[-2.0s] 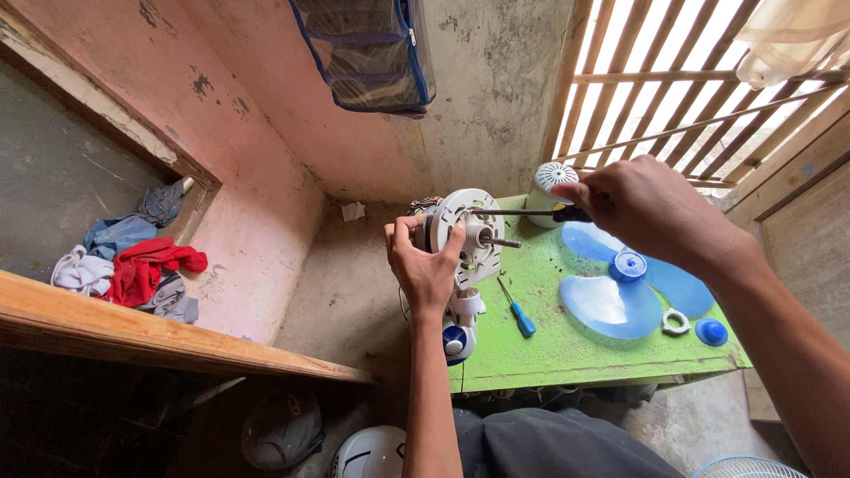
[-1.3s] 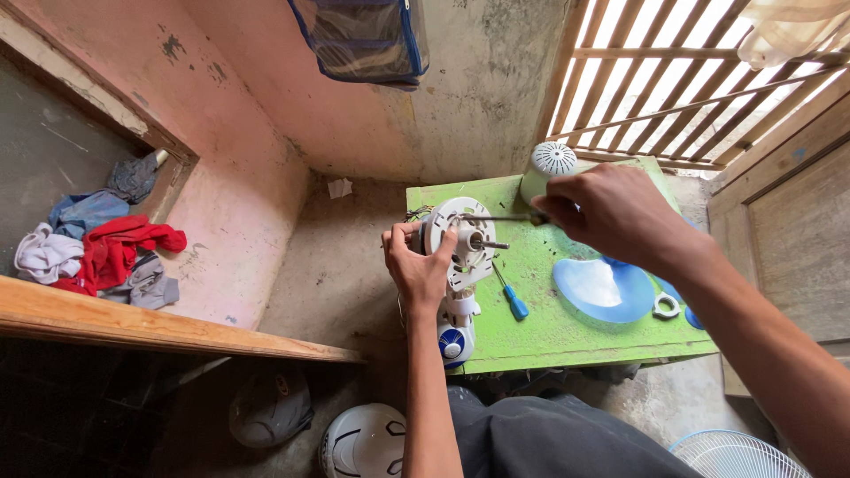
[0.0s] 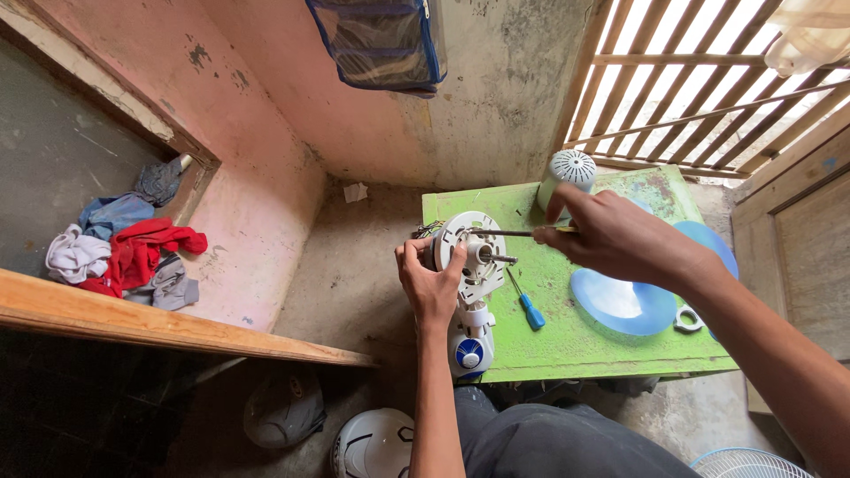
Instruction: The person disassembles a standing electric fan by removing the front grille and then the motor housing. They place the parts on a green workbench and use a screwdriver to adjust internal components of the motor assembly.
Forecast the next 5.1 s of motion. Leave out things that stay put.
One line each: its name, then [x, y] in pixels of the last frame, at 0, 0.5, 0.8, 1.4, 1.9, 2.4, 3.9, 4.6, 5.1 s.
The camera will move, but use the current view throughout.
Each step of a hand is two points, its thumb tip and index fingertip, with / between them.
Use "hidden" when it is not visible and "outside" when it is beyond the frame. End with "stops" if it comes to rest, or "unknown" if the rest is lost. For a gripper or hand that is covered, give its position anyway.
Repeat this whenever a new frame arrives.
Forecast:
right hand: [547, 252]/[562, 231] [532, 241]/[554, 215] [543, 235]/[554, 235] [538, 240]/[549, 215] [530, 240]/[545, 211] [546, 236]/[557, 213] [560, 220]/[566, 212] [557, 236]/[584, 219] [567, 231]/[573, 215]

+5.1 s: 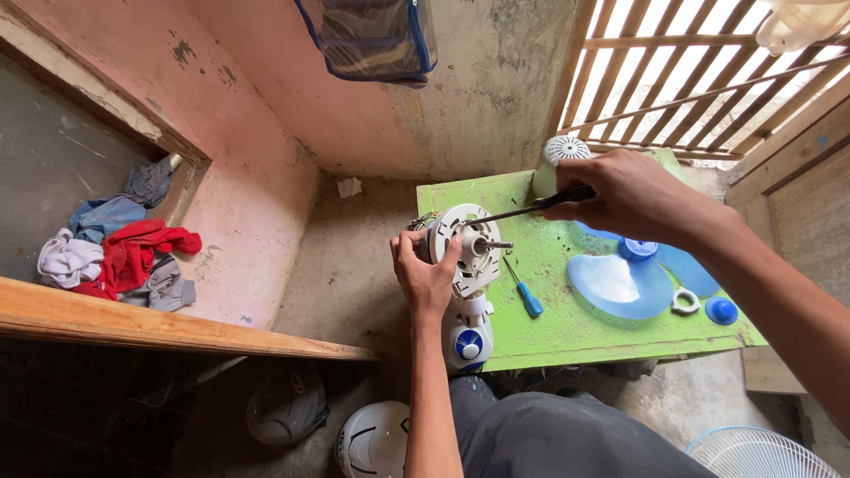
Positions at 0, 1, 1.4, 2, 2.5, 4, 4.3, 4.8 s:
black and yellow screwdriver: [529, 208] [531, 228] [530, 237] [537, 236] [544, 242] [487, 208] [482, 206] [479, 205]
left hand: [459, 237]/[429, 236] [457, 240]/[429, 237] [461, 244]/[432, 239] [466, 242]/[436, 237] [470, 249]/[440, 239] [462, 256]/[440, 239] stops
right hand: [552, 212]/[558, 197] [551, 242]/[558, 229] [549, 228]/[553, 255] [549, 226]/[560, 255] [558, 254]/[580, 257] [485, 239]/[490, 234] [472, 245]/[492, 233] [471, 245]/[489, 228]

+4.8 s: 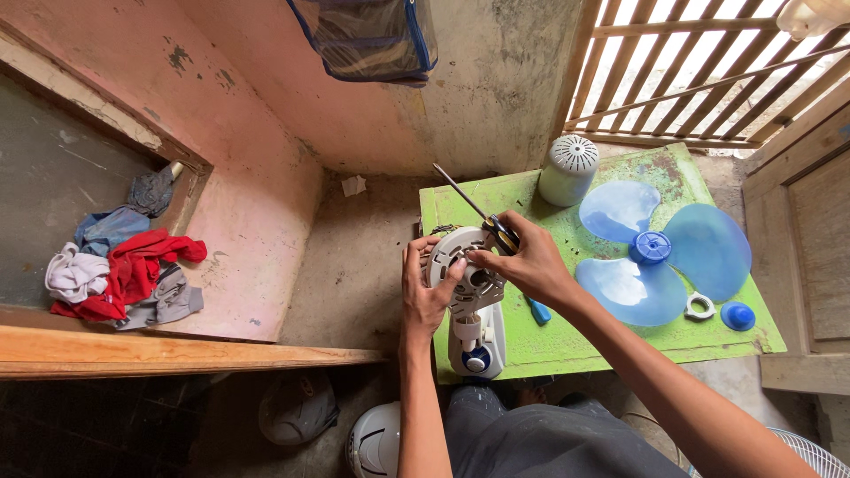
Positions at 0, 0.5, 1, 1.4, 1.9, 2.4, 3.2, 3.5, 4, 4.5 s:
left hand: [462, 263]/[439, 241] [457, 263]/[448, 246] [454, 264]/[450, 244] [453, 268]/[448, 246] [442, 265]/[442, 242] [446, 261]/[437, 242] [442, 255]/[437, 239] stops
right hand: [472, 256]/[492, 236] [473, 255]/[483, 238] [475, 253]/[478, 241] [477, 252]/[477, 236] [474, 255]/[472, 239] [473, 251]/[471, 236] [469, 250]/[467, 236] [473, 251]/[470, 237] [475, 250]/[470, 237] [474, 248]/[470, 230]

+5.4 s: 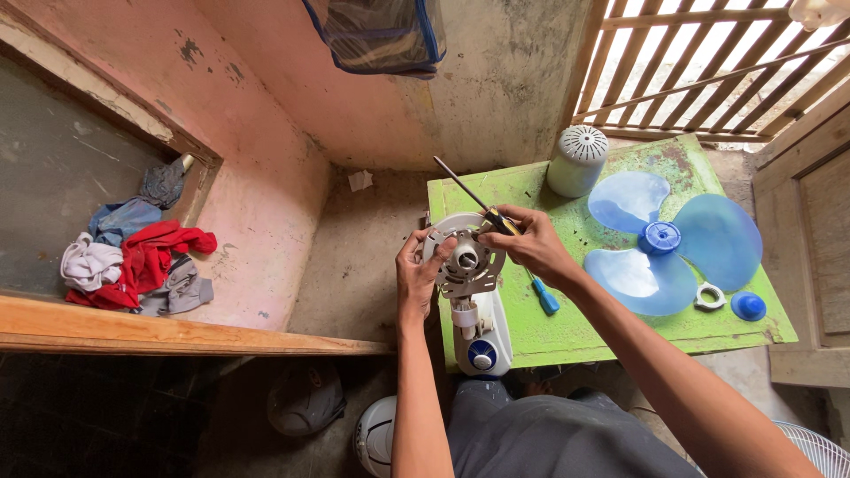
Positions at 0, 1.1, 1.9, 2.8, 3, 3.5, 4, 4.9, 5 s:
left hand: [452, 242]/[446, 234] [444, 246]/[443, 233] [439, 248]/[438, 237] [439, 251]/[432, 234] [438, 250]/[432, 234] [434, 250]/[431, 233] [431, 254]/[426, 239] [423, 243]/[428, 238] [422, 243]/[428, 238]
right hand: [484, 238]/[478, 220] [482, 243]/[479, 225] [475, 256]/[479, 238] [472, 255]/[478, 238] [475, 255]/[480, 242] [473, 254]/[479, 238] stops

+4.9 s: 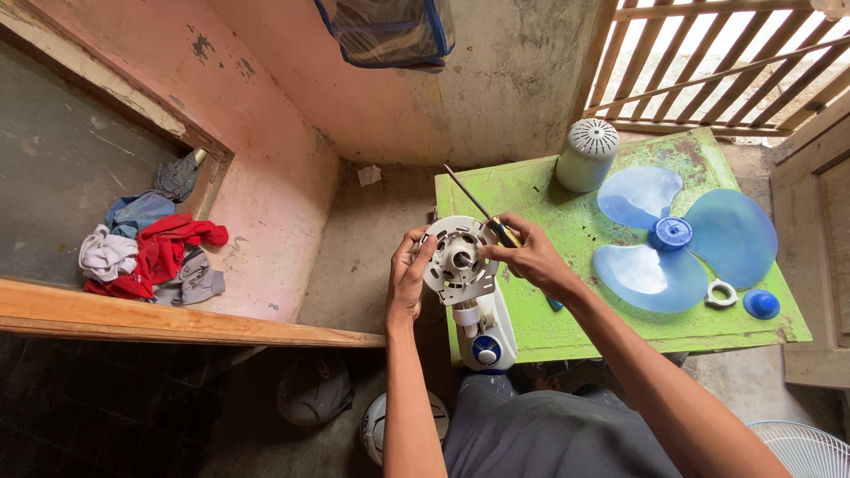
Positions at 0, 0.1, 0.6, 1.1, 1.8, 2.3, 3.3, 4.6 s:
black and yellow screwdriver: [485, 212] [485, 212] [486, 213] [489, 213] [497, 223] [552, 270] [545, 269] [555, 257]
left hand: [433, 239]/[437, 234] [432, 239]/[438, 234] [426, 234]/[437, 242] [445, 246]/[441, 233] [444, 248]/[440, 233] [446, 247]/[440, 234] [450, 246]/[444, 238] [463, 246]/[453, 241]
right hand: [479, 252]/[483, 236] [480, 252]/[483, 233] [479, 253]/[485, 234] [480, 252]/[486, 235] [494, 240]/[491, 232] [573, 293]/[571, 273] [563, 287]/[557, 266] [580, 268]/[587, 243]

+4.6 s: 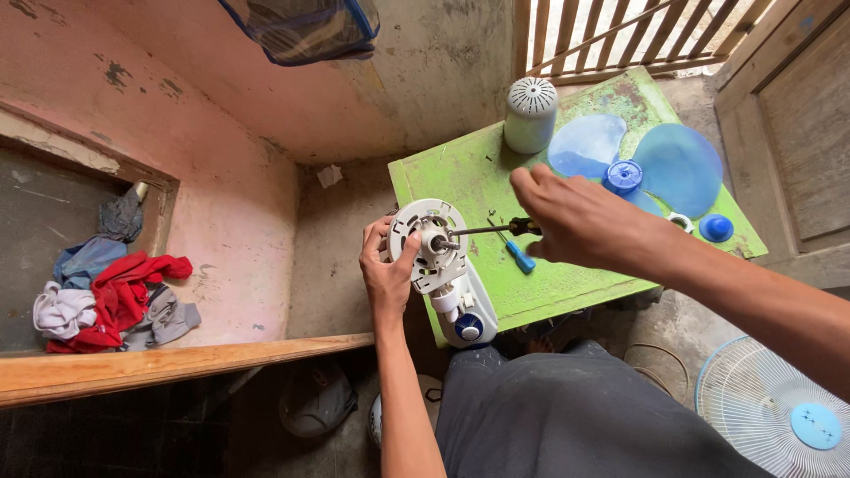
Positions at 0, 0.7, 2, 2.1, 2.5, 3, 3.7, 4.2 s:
right hand: [530, 234]/[533, 208] [516, 231]/[540, 230] [527, 244]/[538, 239] [523, 230]/[545, 239] [520, 241]/[546, 249] [529, 256]/[546, 252] [516, 233]/[546, 249] [517, 223]/[538, 228]

